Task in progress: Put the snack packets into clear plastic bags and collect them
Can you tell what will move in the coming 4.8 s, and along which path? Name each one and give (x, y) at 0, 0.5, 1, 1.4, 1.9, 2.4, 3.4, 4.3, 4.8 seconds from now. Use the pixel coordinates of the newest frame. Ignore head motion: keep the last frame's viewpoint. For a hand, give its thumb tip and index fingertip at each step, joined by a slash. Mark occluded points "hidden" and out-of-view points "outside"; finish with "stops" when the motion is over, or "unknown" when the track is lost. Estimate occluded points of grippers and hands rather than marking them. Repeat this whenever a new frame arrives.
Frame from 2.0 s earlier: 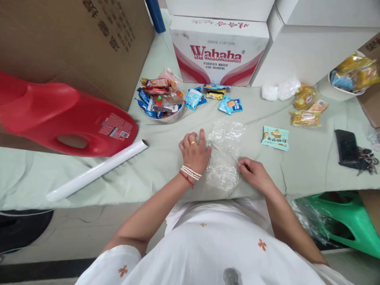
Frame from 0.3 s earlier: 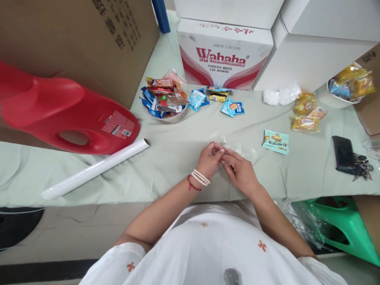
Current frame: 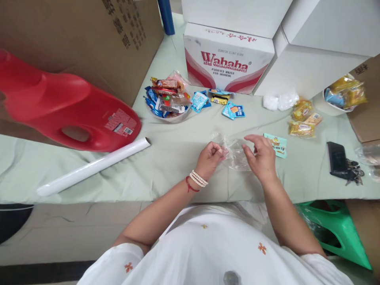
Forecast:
clear plastic wrap sheet: (235, 153) (225, 146) (219, 157) (224, 138) (227, 147) (219, 152) (216, 154) stops
dark blue snack packet: (220, 93) (220, 93) (220, 93) (220, 93) (220, 93) (220, 93) (220, 93) (211, 92) (204, 92)
yellow snack packet with black stripe: (220, 100) (220, 100) (220, 100) (220, 100) (220, 100) (220, 100) (218, 96) (216, 93) (214, 91)
left hand: (227, 149)/(220, 152) (212, 144)/(206, 146) (187, 141)/(183, 143) (205, 153)/(202, 141) (200, 157)/(205, 160) (202, 166)/(202, 173) (195, 169)/(200, 159) (196, 171)/(198, 158) (198, 172)/(199, 155)
right hand: (243, 144)/(242, 138) (235, 142)/(237, 145) (244, 143)/(251, 147) (245, 146)/(251, 151) (250, 143)/(254, 147) (243, 155)/(241, 148) (224, 96)/(227, 95) (216, 100)/(220, 93) (205, 103)/(206, 96)

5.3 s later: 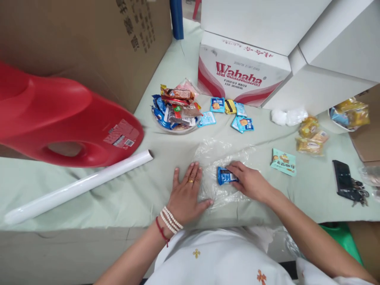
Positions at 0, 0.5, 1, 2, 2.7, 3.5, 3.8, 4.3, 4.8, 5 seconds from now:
clear plastic wrap sheet: (226, 169) (226, 169) (226, 169) (224, 178) (225, 168) (223, 164) (226, 163) (228, 173) (242, 175) (245, 173)
dark blue snack packet: (226, 176) (228, 176) (228, 176) (228, 176) (228, 176) (228, 176) (235, 179) (225, 178) (230, 180) (224, 165)
yellow snack packet with black stripe: (230, 106) (227, 103) (238, 157) (241, 173) (241, 173) (241, 173) (240, 170) (236, 172) (239, 173) (239, 167)
left hand: (212, 199)/(203, 168) (209, 192)/(204, 168) (204, 197)/(202, 170) (210, 218)/(215, 210) (208, 197)/(211, 196) (189, 155)/(188, 148) (230, 176)/(239, 171) (211, 175)/(219, 174) (230, 173)/(226, 177) (239, 175)/(240, 173)
right hand: (233, 182)/(225, 169) (222, 111)/(230, 104) (240, 163)/(232, 150) (249, 195)/(246, 184) (237, 203)/(237, 194) (254, 152)/(251, 146) (232, 152)/(230, 144) (237, 182)/(222, 179) (236, 188)/(222, 185) (240, 198)/(232, 198)

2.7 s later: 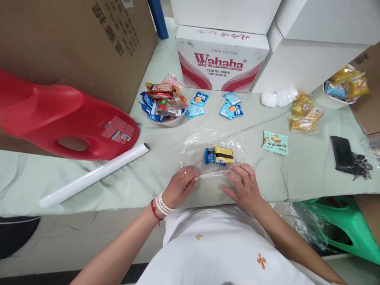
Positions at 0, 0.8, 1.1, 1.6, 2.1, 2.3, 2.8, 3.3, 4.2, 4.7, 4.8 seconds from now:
clear plastic wrap sheet: (214, 154) (212, 149) (216, 149) (216, 158) (229, 157) (233, 156) (231, 155) (225, 154) (311, 146) (305, 136) (305, 139)
dark blue snack packet: (212, 156) (212, 156) (223, 162) (211, 161) (215, 162) (210, 150) (215, 152) (221, 155) (315, 147) (309, 136) (309, 140)
yellow snack packet with black stripe: (224, 155) (224, 155) (228, 153) (222, 155) (224, 155) (225, 150) (228, 153) (228, 151) (299, 143) (297, 135) (297, 136)
left hand: (197, 179)/(202, 179) (176, 143)/(175, 137) (218, 160)/(228, 155) (198, 159)/(207, 159) (215, 155)/(213, 160) (227, 158)/(229, 157) (227, 159)/(229, 159) (227, 168)/(223, 154) (199, 167)/(197, 154) (179, 122)/(178, 124) (181, 125)/(179, 131)
right hand: (227, 184)/(226, 175) (241, 136)/(239, 131) (222, 139)/(220, 132) (226, 165)/(213, 164) (225, 170)/(213, 169) (227, 178)/(221, 179) (239, 155)/(239, 157) (220, 165)/(223, 152) (320, 143)/(320, 147) (315, 142)/(317, 139) (315, 149)/(316, 146)

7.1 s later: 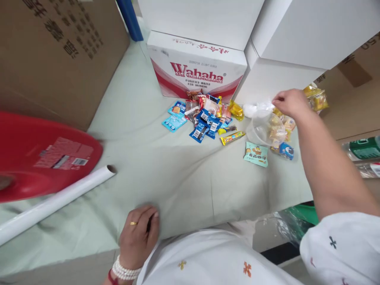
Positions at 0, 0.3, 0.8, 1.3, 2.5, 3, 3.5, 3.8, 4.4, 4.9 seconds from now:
clear plastic wrap sheet: (274, 103) (266, 104) (227, 174) (219, 188) (208, 192) (198, 197) (205, 203) (199, 196) (200, 188) (201, 196)
left hand: (155, 213)/(159, 211) (155, 213)/(159, 212) (188, 183)/(191, 190) (219, 188)/(212, 187) (192, 177)/(184, 179) (196, 187)/(192, 186) (188, 180)/(184, 182) (198, 186)/(199, 181) (205, 185)/(200, 189) (171, 168)/(164, 173)
right hand: (270, 100)/(274, 104) (259, 93)/(268, 98) (235, 167)/(230, 165) (221, 186)/(219, 183) (216, 196)/(218, 200) (212, 197)/(215, 185) (229, 173)/(230, 170) (199, 193)/(202, 186) (206, 186)/(209, 185) (229, 174)/(233, 172)

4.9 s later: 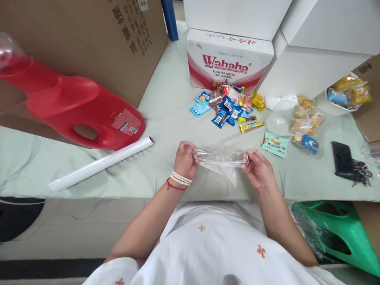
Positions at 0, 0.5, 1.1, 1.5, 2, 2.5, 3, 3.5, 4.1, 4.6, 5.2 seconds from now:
pile of assorted snack packets: (229, 104) (229, 104) (229, 104) (229, 104) (229, 104) (229, 104) (229, 104) (229, 104) (221, 104) (217, 110) (217, 110)
clear plastic wrap sheet: (221, 160) (219, 151) (213, 154) (219, 161) (225, 161) (225, 168) stops
long yellow snack stick: (252, 126) (252, 126) (252, 126) (252, 126) (252, 126) (245, 122) (255, 121) (214, 162) (219, 164) stops
brown and yellow snack stick: (247, 120) (247, 120) (247, 120) (247, 120) (247, 120) (237, 130) (226, 142) (213, 156) (217, 157) stops
long yellow snack stick: hidden hidden hidden hidden hidden hidden hidden hidden (209, 92) (219, 105) (226, 141)
left hand: (195, 143)/(190, 146) (196, 151)/(194, 157) (198, 148)/(194, 156) (194, 165)/(188, 164) (203, 182)/(206, 160) (202, 182)/(206, 163) (203, 183)/(203, 161) (202, 175)/(205, 161) (202, 175)/(205, 161) (202, 175)/(206, 161) (201, 174)/(201, 158)
right hand: (246, 151)/(249, 153) (240, 146)/(244, 149) (240, 151)/(244, 153) (246, 143)/(249, 146) (256, 156)/(257, 155) (251, 124)/(248, 122) (259, 127)/(260, 125) (212, 165)/(212, 148) (206, 111)/(205, 96) (225, 105)/(226, 108) (233, 146)/(228, 140)

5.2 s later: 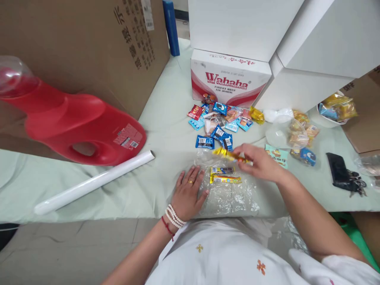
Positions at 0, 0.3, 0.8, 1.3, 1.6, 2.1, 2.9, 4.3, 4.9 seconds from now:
clear plastic wrap sheet: (229, 182) (229, 182) (229, 182) (224, 175) (224, 174) (221, 171) stops
long yellow snack stick: (226, 180) (226, 180) (223, 184) (232, 190) (226, 188) (228, 183) stops
long yellow snack stick: (230, 155) (215, 177) (217, 179) (224, 183) (221, 179) (223, 177) stops
left hand: (205, 189)/(205, 171) (203, 189)/(203, 172) (197, 195)/(199, 177) (194, 199)/(199, 199) (197, 170)/(196, 175) (196, 169)/(195, 172) (184, 182)/(188, 181) (180, 178)/(184, 176) (187, 180)/(185, 185)
right hand: (238, 160)/(232, 154) (223, 185)/(217, 170) (228, 184)/(218, 173) (251, 202)/(247, 203) (247, 162)/(247, 168) (240, 174)/(236, 177) (236, 168)/(237, 171) stops

